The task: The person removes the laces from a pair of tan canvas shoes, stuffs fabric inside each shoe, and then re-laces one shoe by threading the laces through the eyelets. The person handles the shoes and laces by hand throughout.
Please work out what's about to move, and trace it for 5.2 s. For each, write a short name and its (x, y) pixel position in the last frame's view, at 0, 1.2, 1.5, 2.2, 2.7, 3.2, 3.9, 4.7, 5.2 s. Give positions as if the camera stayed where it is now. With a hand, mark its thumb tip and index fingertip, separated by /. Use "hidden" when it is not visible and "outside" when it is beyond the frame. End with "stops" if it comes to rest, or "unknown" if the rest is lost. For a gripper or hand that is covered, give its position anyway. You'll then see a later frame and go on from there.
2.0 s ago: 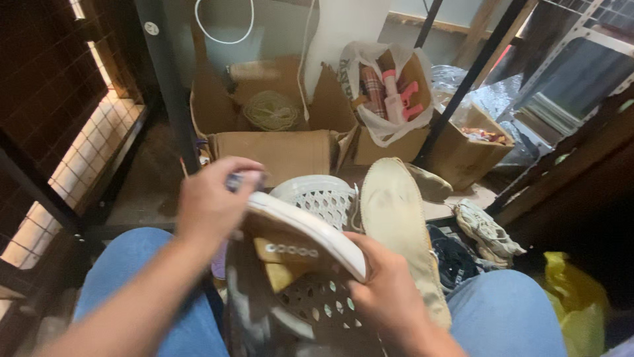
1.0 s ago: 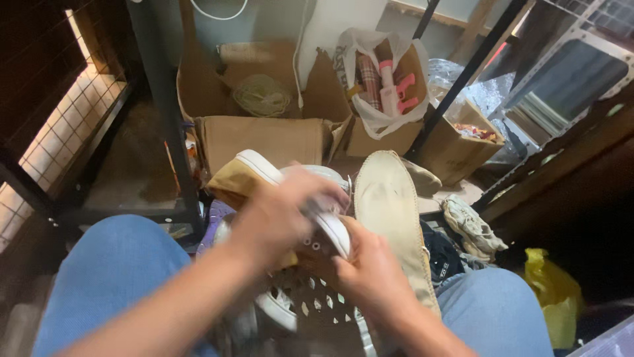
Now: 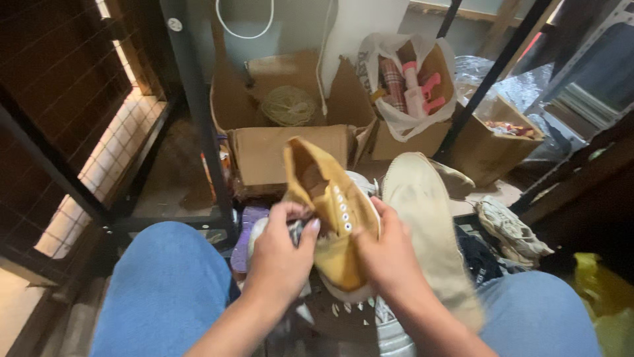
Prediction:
tan canvas shoe: (335, 216) (346, 233) (336, 239) (342, 234) (342, 233) (334, 240) (340, 238) (340, 244) (343, 246)
patterned cloth rag: (295, 230) (340, 286) (304, 204) (318, 299) (319, 244) (302, 196) (285, 243) (316, 214) (324, 228)
left hand: (314, 222)/(299, 210) (352, 293)/(356, 271) (314, 203)/(311, 194) (335, 303)/(337, 290) (322, 253)/(329, 243) (314, 196)/(309, 189) (299, 201)/(297, 198) (326, 202)/(325, 195) (346, 223)/(341, 214)
right hand: (351, 229)/(371, 199) (349, 231)/(362, 229) (337, 234)/(355, 228) (339, 231)/(357, 226) (342, 230)/(360, 225) (336, 237)/(351, 229) (330, 217)/(345, 220) (341, 227)/(358, 230) (342, 234)/(361, 234)

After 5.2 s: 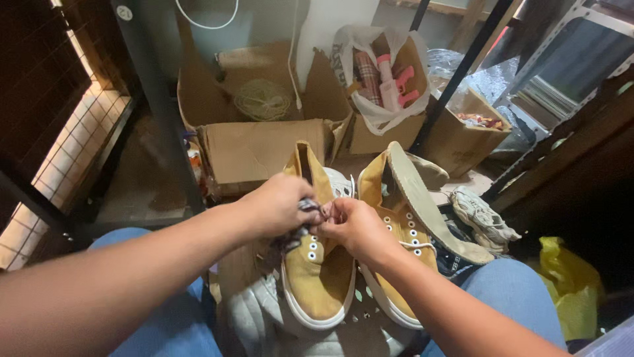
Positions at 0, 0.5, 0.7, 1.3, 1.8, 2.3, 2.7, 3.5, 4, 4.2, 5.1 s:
tan canvas shoe: (317, 243) (317, 240) (317, 237) (315, 237) (307, 239) (271, 215) (210, 171) (307, 233) (303, 235) (310, 233) (301, 219)
patterned cloth rag: (297, 226) (268, 219) (291, 265) (288, 248) (282, 217) (200, 219) (169, 254) (289, 225) (290, 167) (300, 219) (316, 249)
left hand: (319, 220)/(314, 211) (282, 218)/(273, 207) (300, 263)/(299, 254) (296, 244)/(295, 240) (288, 209)/(278, 206) (185, 173)/(201, 185) (101, 149)/(163, 162) (293, 226)/(285, 197) (293, 155)/(292, 144) (292, 223)/(288, 221) (303, 267)/(306, 255)
right hand: (316, 231)/(335, 230) (316, 229)/(338, 228) (316, 228)/(338, 229) (311, 225)/(331, 225) (301, 223)/(316, 210) (287, 206)/(305, 206) (286, 168)/(265, 155) (304, 211)/(307, 196) (317, 216)/(304, 196) (319, 211)/(310, 186) (320, 213)/(311, 187)

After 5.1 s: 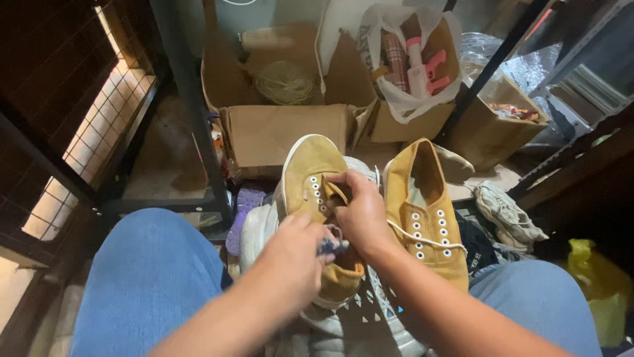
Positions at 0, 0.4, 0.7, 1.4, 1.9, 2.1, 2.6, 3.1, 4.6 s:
tan canvas shoe: (317, 210) (319, 223) (327, 217) (313, 212) (365, 109) (389, 114) (362, 87) (375, 72) (321, 233)
patterned cloth rag: (332, 243) (309, 177) (307, 261) (288, 226) (323, 182) (355, 154) (345, 176) hidden (346, 264)
white shoelace: (426, 241) (426, 241) (426, 241) (426, 241) (426, 241) (426, 241) (426, 241) (426, 241) (390, 217)
left hand: (318, 261)/(321, 248) (308, 184)/(298, 187) (309, 254)/(309, 244) (313, 248)/(270, 227) (330, 199)/(325, 155) (356, 171)/(350, 130) (355, 213)/(362, 210) (382, 188)/(389, 170) (345, 241)/(350, 240)
right hand: (337, 206)/(329, 178) (334, 207)/(326, 179) (340, 204)/(340, 178) (345, 231)/(344, 216) (382, 132)/(332, 146) (425, 129)/(346, 140) (396, 127)/(363, 132) (400, 110)/(378, 107) (407, 217)/(408, 219)

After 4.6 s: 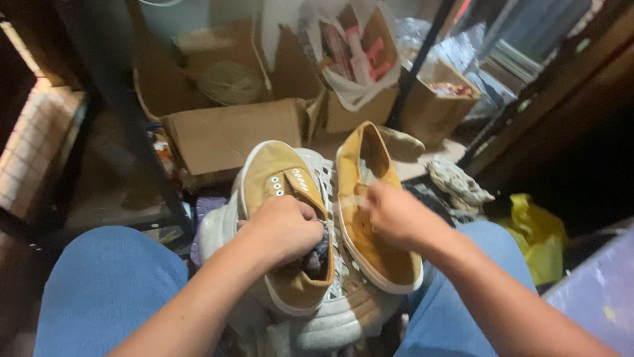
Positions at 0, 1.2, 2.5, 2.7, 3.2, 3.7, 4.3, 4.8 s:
tan canvas shoe: (285, 226) (316, 264) (310, 225) (310, 223) (311, 242) (314, 240) stops
patterned cloth rag: (315, 253) (335, 196) (380, 193) stops
white shoelace: (352, 201) (373, 175) (359, 245) (357, 249) (320, 245) (297, 244) stops
left hand: (310, 230)/(316, 229) (331, 154)/(332, 185) (350, 230)/(350, 238) (340, 231)/(347, 257) (291, 172)/(297, 174) (299, 184)/(297, 176) (295, 181)/(299, 179) (308, 186)/(305, 182)
right hand: (367, 199)/(369, 201) (394, 184)/(394, 189) (355, 232)/(334, 214) (337, 202)/(328, 209) (324, 176)/(325, 168) (331, 210)/(327, 197) (321, 194)/(323, 187) (321, 191)/(327, 185)

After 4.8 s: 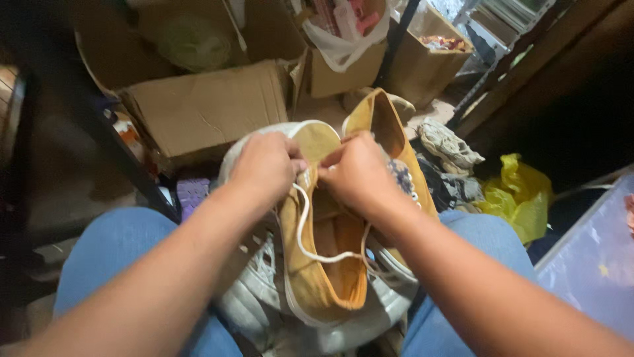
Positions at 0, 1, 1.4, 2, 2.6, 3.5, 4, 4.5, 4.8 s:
tan canvas shoe: (319, 228) (318, 228) (321, 213) (327, 217) (323, 219) (324, 216) (324, 220) stops
white shoelace: (302, 238) (326, 267) (349, 244) (342, 237) (307, 206) (337, 222) (345, 213) (347, 218) (349, 217)
left hand: (305, 167)/(301, 162) (326, 199)/(309, 172) (327, 201)/(309, 155) (317, 178)/(314, 168) (244, 91)/(243, 105) (329, 162)/(323, 166) (339, 168)/(324, 175) (336, 168)/(324, 172) (330, 168)/(328, 170)
right hand: (320, 171)/(326, 163) (326, 186)/(327, 180) (344, 151)/(334, 162) (333, 168)/(321, 174) (334, 186)/(339, 157) (338, 167)/(343, 168) (346, 167)/(339, 167) (345, 171)/(340, 166) (347, 162)/(345, 169)

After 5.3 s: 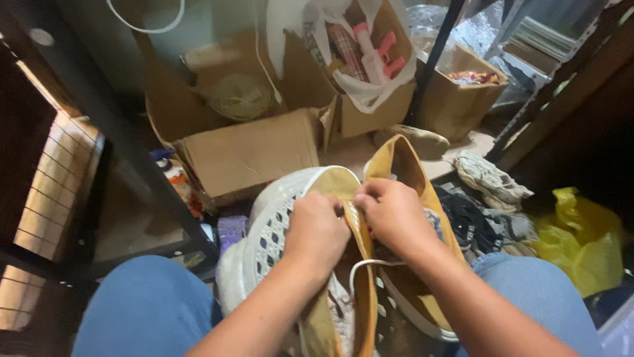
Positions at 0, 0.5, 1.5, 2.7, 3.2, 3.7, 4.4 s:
white shoelace: (362, 265) (380, 261) (385, 272) (332, 261) (335, 279) (317, 266) (325, 300)
left hand: (350, 207)/(344, 206) (350, 228)/(331, 202) (332, 254)/(324, 231) (266, 168)/(270, 158) (274, 235)/(273, 215) (249, 197)/(262, 211) (283, 213)/(293, 217)
right hand: (358, 194)/(358, 197) (466, 107)/(459, 124) (390, 147)/(397, 162) (356, 235)/(377, 228) (379, 167)/(372, 178) (393, 171)/(402, 205) (439, 129)/(447, 146)

